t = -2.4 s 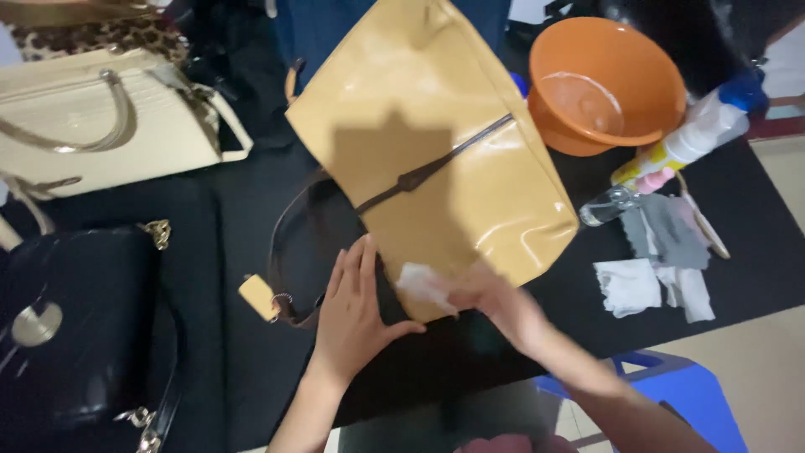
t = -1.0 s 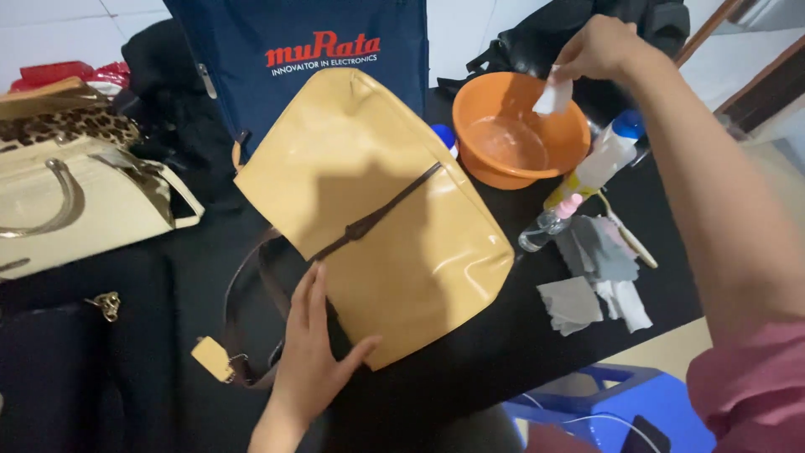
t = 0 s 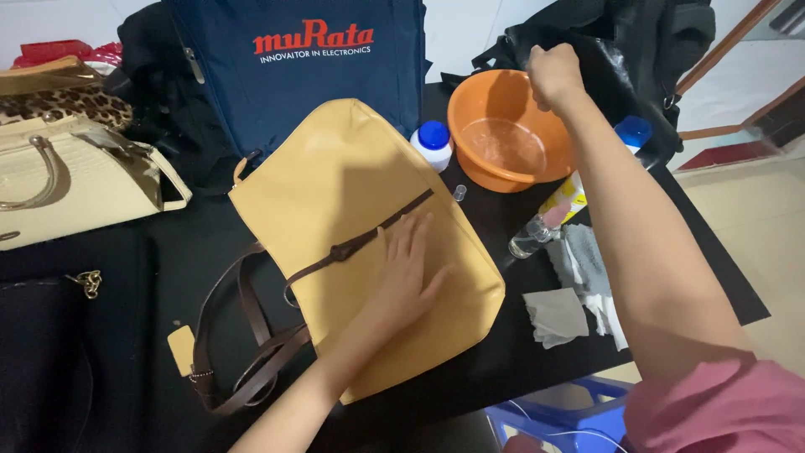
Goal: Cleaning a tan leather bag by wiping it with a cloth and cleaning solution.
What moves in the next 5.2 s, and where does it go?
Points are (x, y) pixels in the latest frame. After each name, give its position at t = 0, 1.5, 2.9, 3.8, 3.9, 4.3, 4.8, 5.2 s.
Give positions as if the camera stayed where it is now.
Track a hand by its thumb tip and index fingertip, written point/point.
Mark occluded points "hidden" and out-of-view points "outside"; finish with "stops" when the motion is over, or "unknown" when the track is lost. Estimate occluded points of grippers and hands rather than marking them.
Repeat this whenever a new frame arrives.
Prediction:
small white wiping cloth: hidden (488, 159) hidden hidden hidden hidden (391, 358) (397, 351)
white bottle with blue flip cap: (628, 138) (628, 138) (450, 407) (447, 404) (447, 405) (446, 409) (565, 271) (533, 266)
left hand: (449, 264)/(431, 215) (496, 139)/(488, 146) (430, 404)/(404, 366) (422, 363)/(392, 349) (422, 360)/(394, 347) (392, 332)/(382, 365) (387, 370)/(408, 329) (408, 355)/(398, 323)
right hand: (540, 50)/(539, 73) (683, 103)/(696, 75) (422, 431)/(426, 406) (419, 414)/(426, 405) (418, 413)/(426, 409) (424, 429)/(424, 406) (545, 263)/(570, 247) (511, 258)/(533, 244)

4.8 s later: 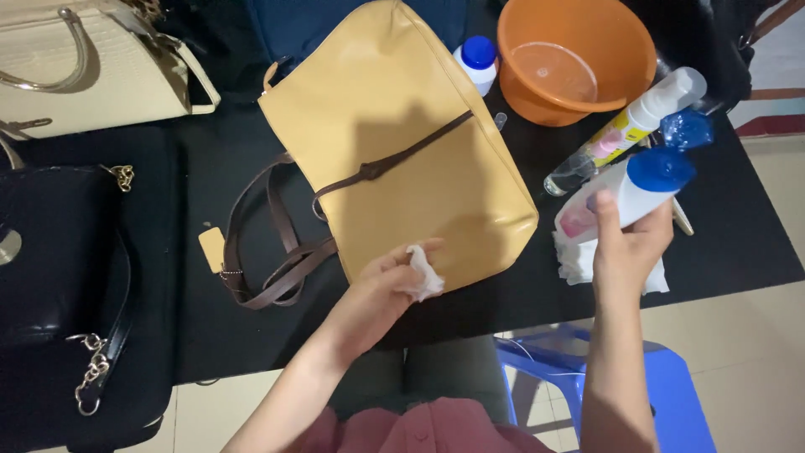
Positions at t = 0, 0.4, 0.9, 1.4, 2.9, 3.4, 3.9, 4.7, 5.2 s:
small white wiping cloth: (424, 273) (433, 265) (443, 252) (456, 246) (450, 232) (449, 233) (467, 241) (472, 247) (475, 236)
white bottle with blue flip cap: (619, 199) (580, 196) (578, 197) (578, 197) (614, 191) (600, 204) (571, 187) (577, 187) (581, 197)
left hand: (421, 283)/(442, 249) (446, 267)/(435, 239) (430, 249)/(430, 233) (444, 251)/(447, 244) (452, 217)/(444, 233) (436, 221)/(449, 221) (452, 225)/(471, 220) (457, 223)/(481, 218) (454, 231)/(473, 229)
right hand: (599, 189)/(628, 175) (557, 188)/(582, 175) (565, 238)/(591, 226) (452, 255)/(451, 250) (582, 181)/(620, 170) (564, 196)/(603, 180) (536, 184)/(518, 173) (531, 174)/(522, 176) (551, 185)/(551, 161)

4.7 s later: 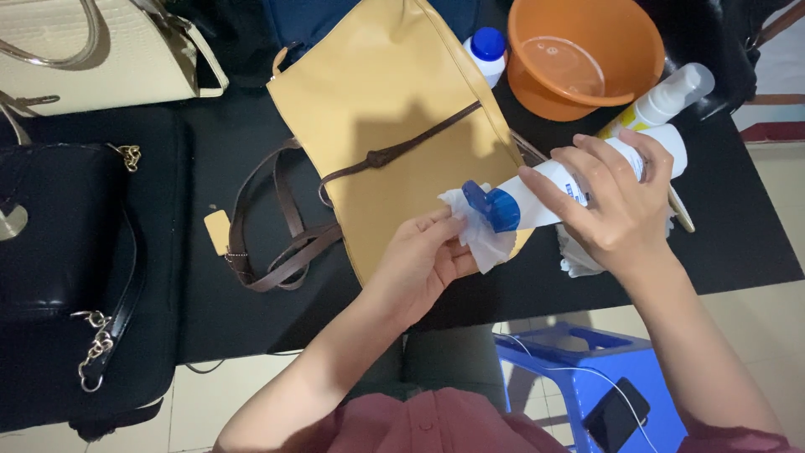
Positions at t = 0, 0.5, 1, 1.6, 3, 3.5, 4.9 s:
small white wiping cloth: (478, 233) (482, 222) (417, 242) (395, 246) (381, 222) (376, 227) (365, 241)
white bottle with blue flip cap: (585, 176) (587, 186) (712, 184) (733, 162) (693, 105) stops
small clear spray bottle with pink top: (526, 147) (526, 147) (526, 147) (526, 147) (526, 147) (544, 120) (568, 128)
left hand: (465, 208)/(487, 205) (461, 216)/(480, 216) (389, 232)/(416, 221) (361, 228)/(385, 223) (367, 231)/(374, 210) (352, 230)/(367, 211) (340, 241)/(354, 224)
right hand: (539, 163)/(531, 163) (558, 175)/(559, 149) (676, 168)/(777, 136) (726, 132)/outside (562, 152)/(556, 130) (534, 145)/(549, 116) (482, 164)/(471, 141)

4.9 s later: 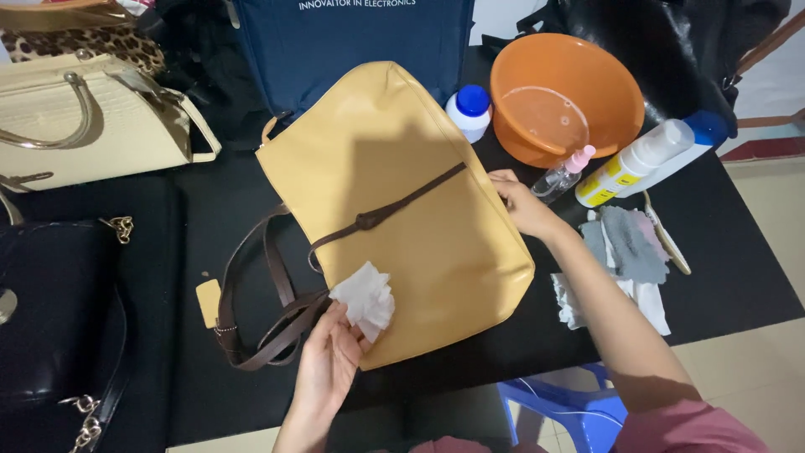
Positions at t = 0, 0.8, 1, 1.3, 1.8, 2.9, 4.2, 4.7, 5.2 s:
small white wiping cloth: (365, 299) (376, 285) (418, 284) (440, 292) (432, 295) (576, 119) (557, 85) hidden hidden
left hand: (339, 303)/(353, 281) (358, 297)/(368, 278) (414, 282)/(410, 290) (435, 285)/(439, 290) (436, 288)/(444, 300) (327, 302)/(364, 294) (295, 328)/(344, 303) (296, 331)/(347, 312) (297, 324)/(349, 304)
right hand: (478, 211)/(466, 189) (537, 191)/(515, 172) (511, 227)/(486, 218) (448, 275)/(440, 267) (445, 316)/(430, 309) (563, 100)/(576, 96) (557, 77)/(549, 82) (546, 74)/(532, 86) (575, 65)/(575, 71)

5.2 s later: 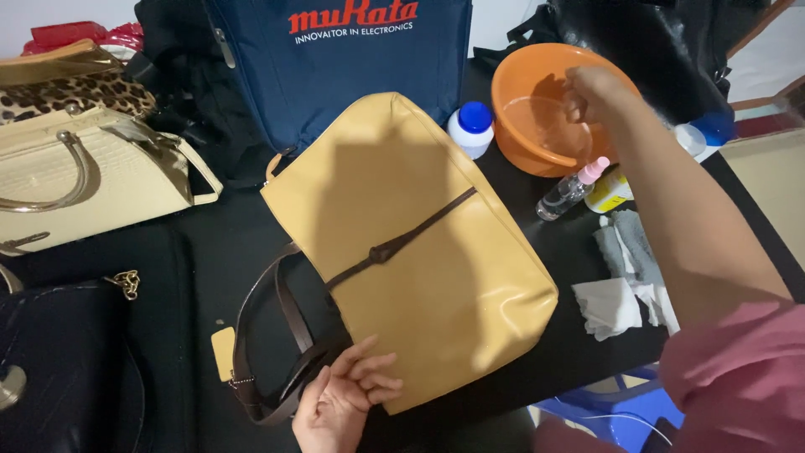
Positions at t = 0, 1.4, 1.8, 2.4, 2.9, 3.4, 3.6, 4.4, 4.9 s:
small white wiping cloth: hidden hidden hidden (516, 191) (467, 311) (461, 313) (461, 314) (383, 344) (421, 302)
left hand: (325, 368)/(375, 339) (321, 359)/(367, 329) (323, 363)/(370, 330) (407, 332)/(420, 318) (455, 306)/(443, 299) (426, 305)/(432, 305) (419, 299)/(433, 303) (340, 393)/(345, 358) (336, 378)/(343, 346)

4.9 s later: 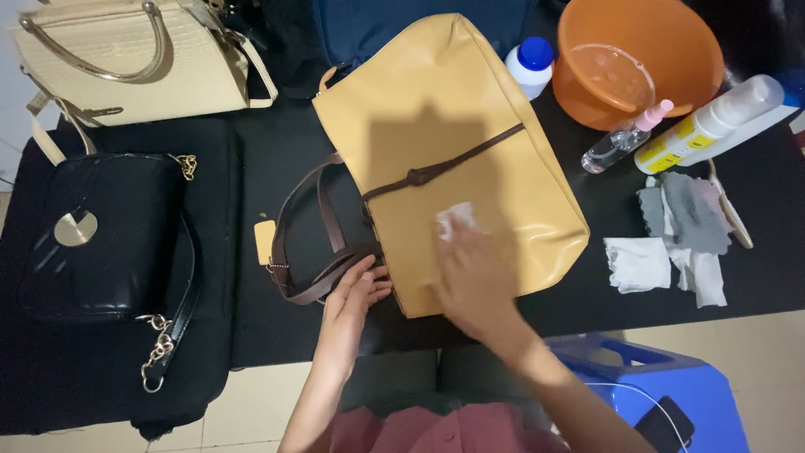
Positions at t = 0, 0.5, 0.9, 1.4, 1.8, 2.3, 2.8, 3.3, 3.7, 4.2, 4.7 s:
small white wiping cloth: (455, 221) (515, 251) (429, 246) (533, 232) (423, 245) (547, 254) (457, 243) (483, 207) (435, 237) (420, 212) (396, 198)
right hand: (422, 280)/(437, 224) (477, 326)/(492, 260) (396, 321)/(412, 252) (511, 287)/(514, 233) (396, 309)/(405, 251) (523, 316)/(530, 263) (434, 301)/(435, 251) (444, 253)/(458, 213) (415, 295)/(412, 242) (401, 264)/(399, 217) (376, 244)/(375, 201)

